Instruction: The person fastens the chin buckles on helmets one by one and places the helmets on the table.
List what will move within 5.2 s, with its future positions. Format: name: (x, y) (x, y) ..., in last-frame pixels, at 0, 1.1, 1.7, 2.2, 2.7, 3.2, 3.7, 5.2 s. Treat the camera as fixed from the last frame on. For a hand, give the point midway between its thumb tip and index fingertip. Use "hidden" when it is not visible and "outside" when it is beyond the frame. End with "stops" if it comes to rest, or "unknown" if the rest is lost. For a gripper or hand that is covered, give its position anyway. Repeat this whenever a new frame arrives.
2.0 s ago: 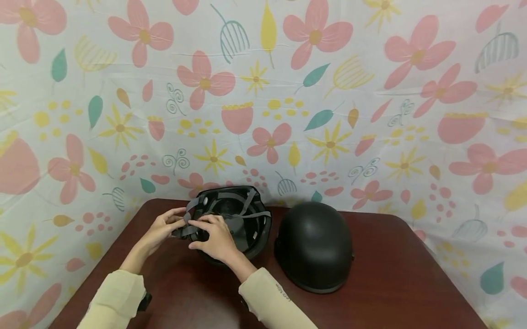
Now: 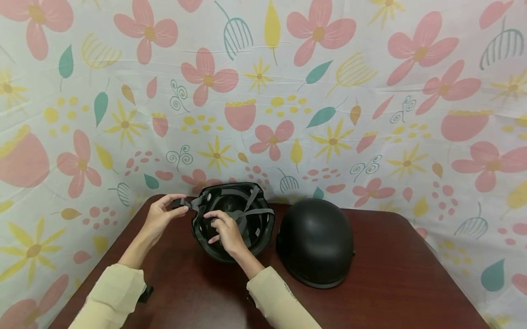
left hand: (197, 202) (199, 201) (208, 208) (217, 215) (218, 220) (217, 220) (217, 221) (226, 225)
right hand: (218, 218) (217, 217) (221, 212) (224, 209) (227, 211) (229, 212) (231, 212) (237, 215)

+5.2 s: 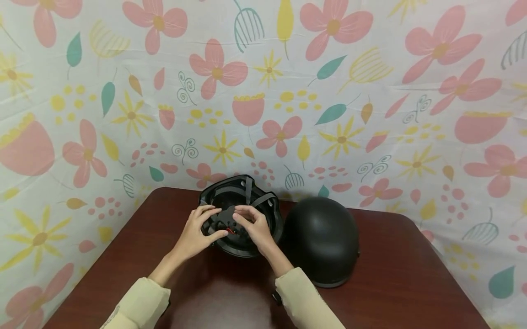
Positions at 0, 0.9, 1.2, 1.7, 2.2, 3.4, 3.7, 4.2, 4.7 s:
black helmet with grey straps and red buckle: (240, 216) (236, 222) (236, 221) (225, 217) (221, 213) (230, 219) stops
left hand: (232, 221) (213, 220) (211, 218) (203, 211) (203, 209) (221, 215) stops
right hand: (243, 211) (280, 204) (280, 207) (268, 215) (258, 221) (256, 218) (240, 204) (227, 201) (226, 203)

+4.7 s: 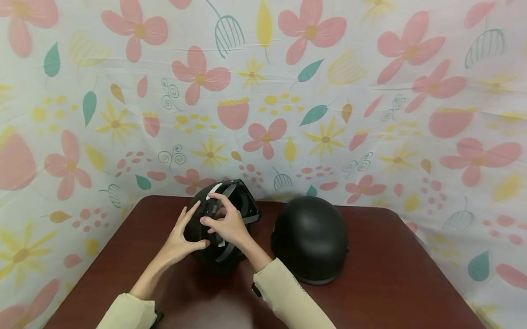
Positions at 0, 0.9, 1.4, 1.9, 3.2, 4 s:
black helmet with grey straps and red buckle: (221, 225) (200, 221) (198, 221) (199, 221) (213, 224) (221, 231)
left hand: (214, 220) (192, 204) (189, 203) (192, 202) (202, 208) (208, 221)
right hand: (214, 206) (229, 205) (233, 207) (235, 207) (238, 202) (250, 209)

